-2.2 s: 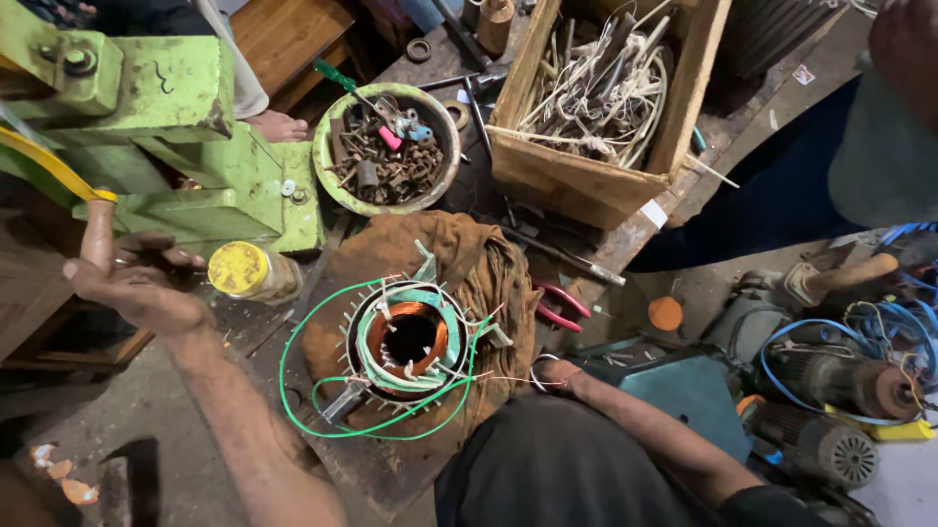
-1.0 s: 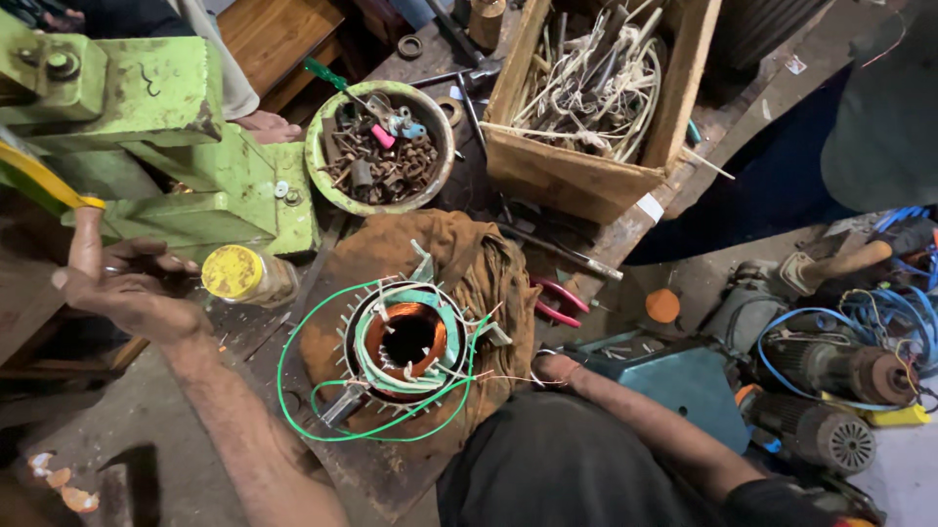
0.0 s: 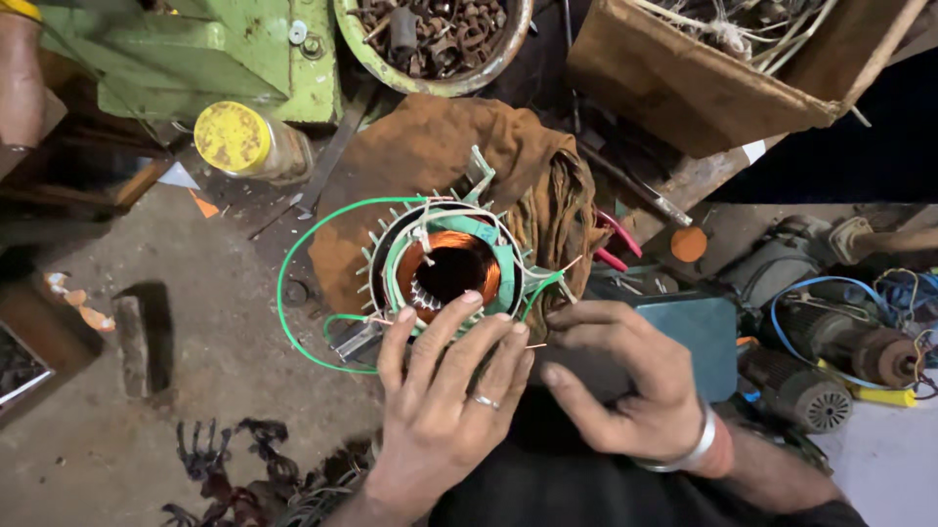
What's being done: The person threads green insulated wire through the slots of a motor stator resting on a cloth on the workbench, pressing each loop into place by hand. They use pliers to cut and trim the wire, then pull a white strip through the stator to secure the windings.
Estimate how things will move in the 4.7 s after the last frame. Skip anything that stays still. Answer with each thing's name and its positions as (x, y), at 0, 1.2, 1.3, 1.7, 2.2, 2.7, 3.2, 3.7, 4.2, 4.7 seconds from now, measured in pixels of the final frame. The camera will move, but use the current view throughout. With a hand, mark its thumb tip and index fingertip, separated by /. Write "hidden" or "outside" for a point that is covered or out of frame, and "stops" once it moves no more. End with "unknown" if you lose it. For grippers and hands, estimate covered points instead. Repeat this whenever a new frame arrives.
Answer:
short green insulated wire: (339, 351) (352, 351) (353, 352) (363, 355) stops
left hand: (520, 351)/(516, 322) (511, 350)/(527, 336) stops
right hand: (558, 374)/(571, 339) (554, 378)/(557, 355) (557, 360)/(558, 334) (548, 369)/(544, 340) (563, 337)/(561, 316) (565, 347)/(565, 325) (564, 340)/(564, 319) (555, 341)/(550, 317) (541, 374)/(537, 350) (551, 377)/(552, 359)

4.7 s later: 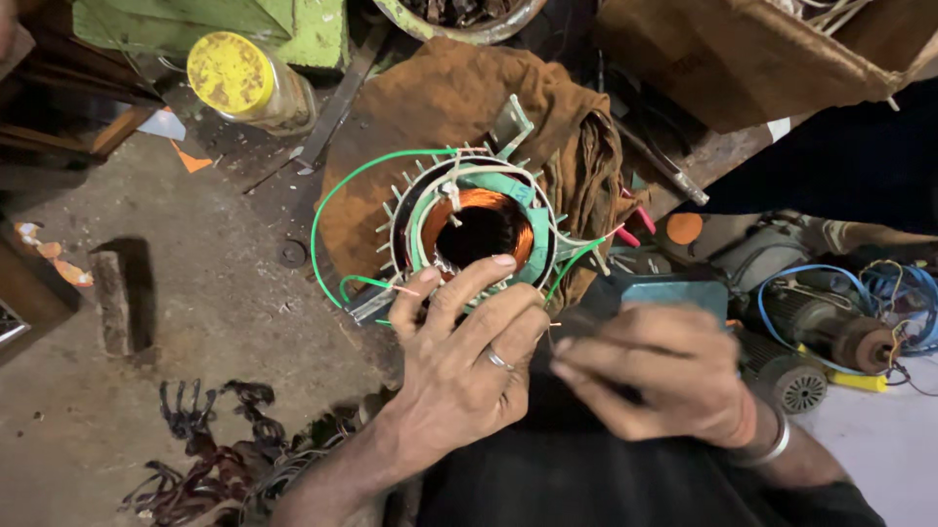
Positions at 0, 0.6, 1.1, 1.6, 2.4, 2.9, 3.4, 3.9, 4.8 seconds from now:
left hand: (527, 330)/(542, 313) (529, 327)/(542, 315) (529, 327)/(541, 314) (527, 326)/(537, 312) (538, 319)/(537, 315) (541, 316)/(538, 309) (529, 325)/(547, 316) stops
right hand: (566, 350)/(570, 332) (559, 335)/(556, 315) (559, 356)/(561, 336) (572, 321)/(586, 303) (572, 318)/(576, 298) (565, 358)/(569, 340) (561, 364)/(575, 351) (567, 361)/(572, 353) (550, 364)/(560, 347)

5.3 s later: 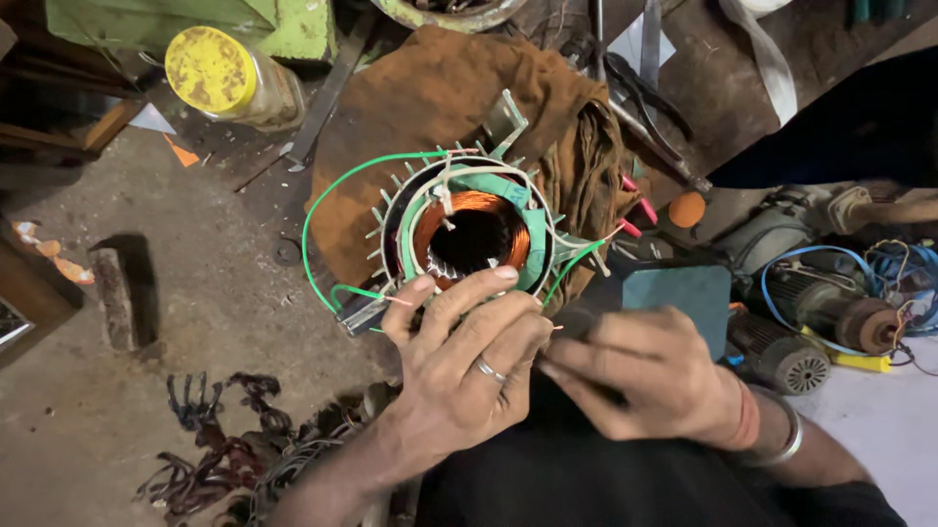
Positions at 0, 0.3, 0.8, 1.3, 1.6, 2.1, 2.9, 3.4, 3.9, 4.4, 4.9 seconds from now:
right hand: (551, 360)/(554, 341) (572, 317)/(571, 297) (557, 350)/(556, 331) (578, 337)/(575, 326) (567, 356)/(565, 340) (582, 321)/(585, 307) (583, 310)/(583, 297) (570, 350)/(573, 333) (583, 314)/(586, 299) (582, 312)/(583, 296) (577, 324)/(574, 300)

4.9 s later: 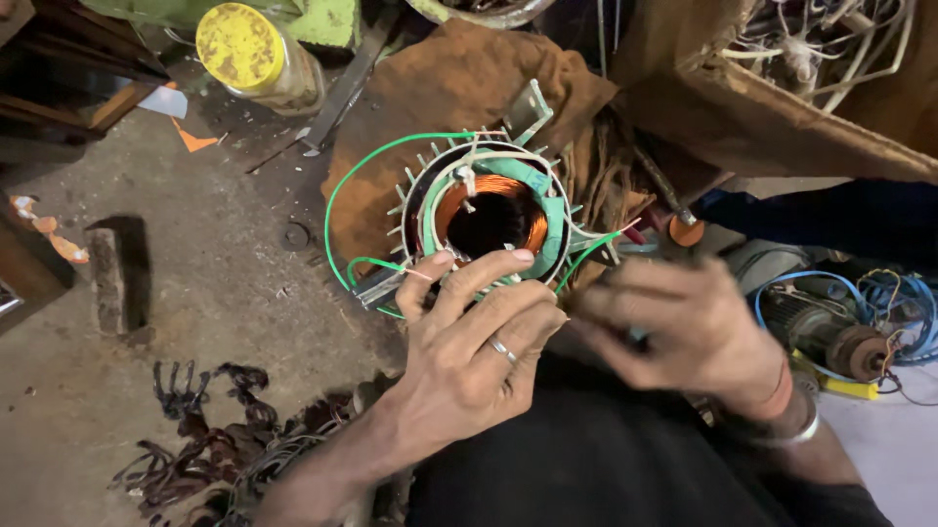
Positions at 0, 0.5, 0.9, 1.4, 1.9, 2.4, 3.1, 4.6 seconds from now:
red-handled pliers: (639, 233) (639, 233) (639, 233) (639, 233) (639, 233) (639, 233) (639, 233) (730, 344)
left hand: (540, 318)/(554, 314) (535, 324)/(557, 312) (537, 330)/(558, 313) (542, 318)/(538, 314) (541, 319)/(536, 316) (551, 326)/(551, 320) (534, 320)/(534, 322) (529, 314)/(541, 309)
right hand: (580, 321)/(579, 297) (577, 344)/(577, 328) (579, 342)/(580, 330) (548, 352)/(558, 327) (548, 347)/(564, 332) (563, 358)/(572, 342) (580, 370)/(582, 349) (736, 324)/(763, 315)

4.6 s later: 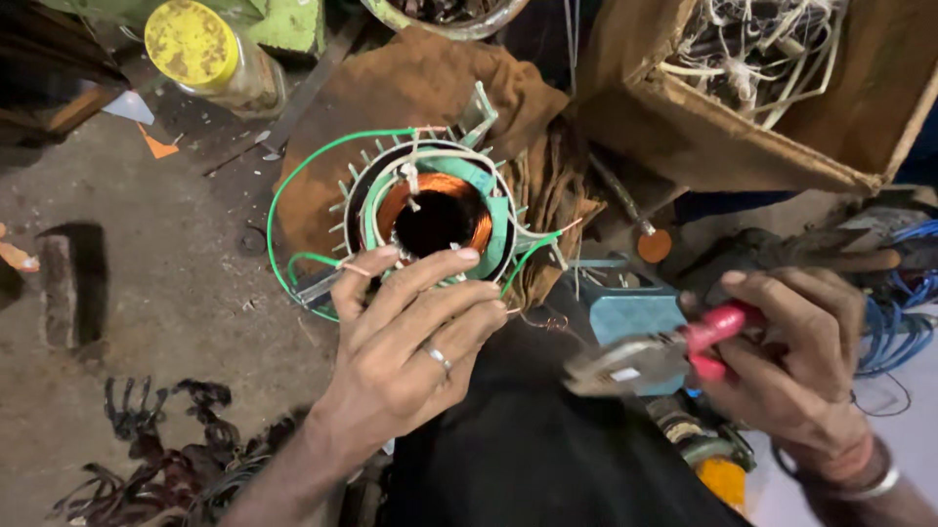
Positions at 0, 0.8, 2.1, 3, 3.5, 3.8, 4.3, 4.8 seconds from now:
red-handled pliers: (679, 348) (635, 312) (630, 313) (665, 300) (620, 273) (595, 258) stops
short green insulated wire: (315, 307) (323, 311) (322, 308) (300, 290) (298, 284) (298, 275) (302, 299) (306, 304)
left hand: (485, 320)/(494, 314) (486, 322)/(510, 314) (495, 318)/(505, 316) (489, 324)/(491, 315) (479, 312)/(472, 311) (475, 308)/(472, 305) (478, 307)/(477, 298) (488, 312)/(486, 302)
right hand: (690, 331)/(714, 322) (700, 333)/(695, 301) (674, 329)/(677, 303) (658, 342)/(654, 310) (566, 243)/(569, 217) (577, 173)/(582, 176) (588, 114)/(605, 90) (579, 130)/(577, 104)

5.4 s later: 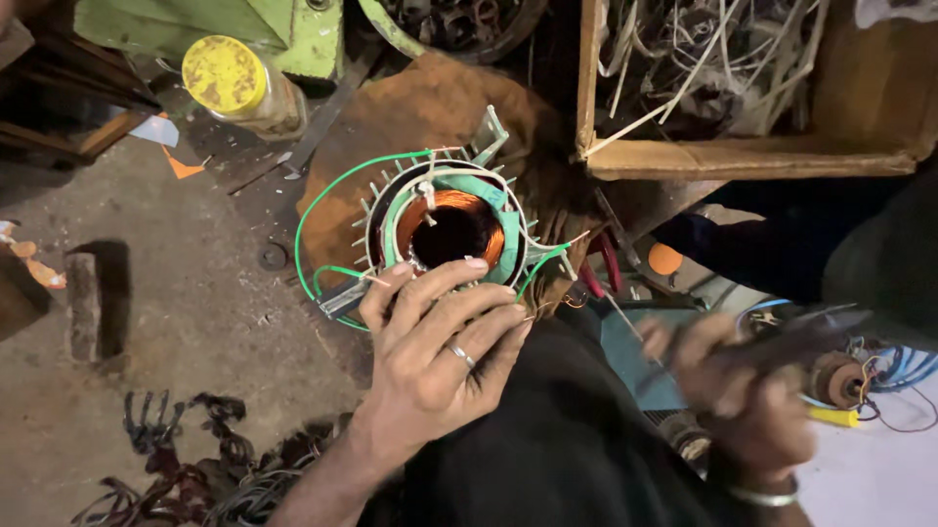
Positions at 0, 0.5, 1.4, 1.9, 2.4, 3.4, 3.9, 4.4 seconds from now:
dark metal cutters: (769, 348) (574, 353) (541, 364) (528, 362) (544, 359) hidden hidden hidden
long green insulated wire: (322, 307) (322, 307) (322, 307) (322, 307) (322, 307) (322, 307) (305, 378) (456, 460)
short green insulated wire: (339, 315) (339, 315) (333, 302) (335, 292) (330, 303) (384, 366) stops
left hand: (522, 318)/(515, 311) (522, 322)/(515, 315) (496, 327)/(496, 321) (494, 327)/(491, 324) (506, 333)/(499, 324) (309, 272)/(269, 233) (303, 281)/(300, 263) (497, 387)/(461, 363)
right hand: (761, 379)/(720, 408) (580, 392)/(567, 340) (563, 396)/(547, 385) (547, 394)/(532, 379) (564, 381)/(547, 373) (582, 235)/(591, 227) (551, 271)/(561, 230) (686, 238)/(640, 218)

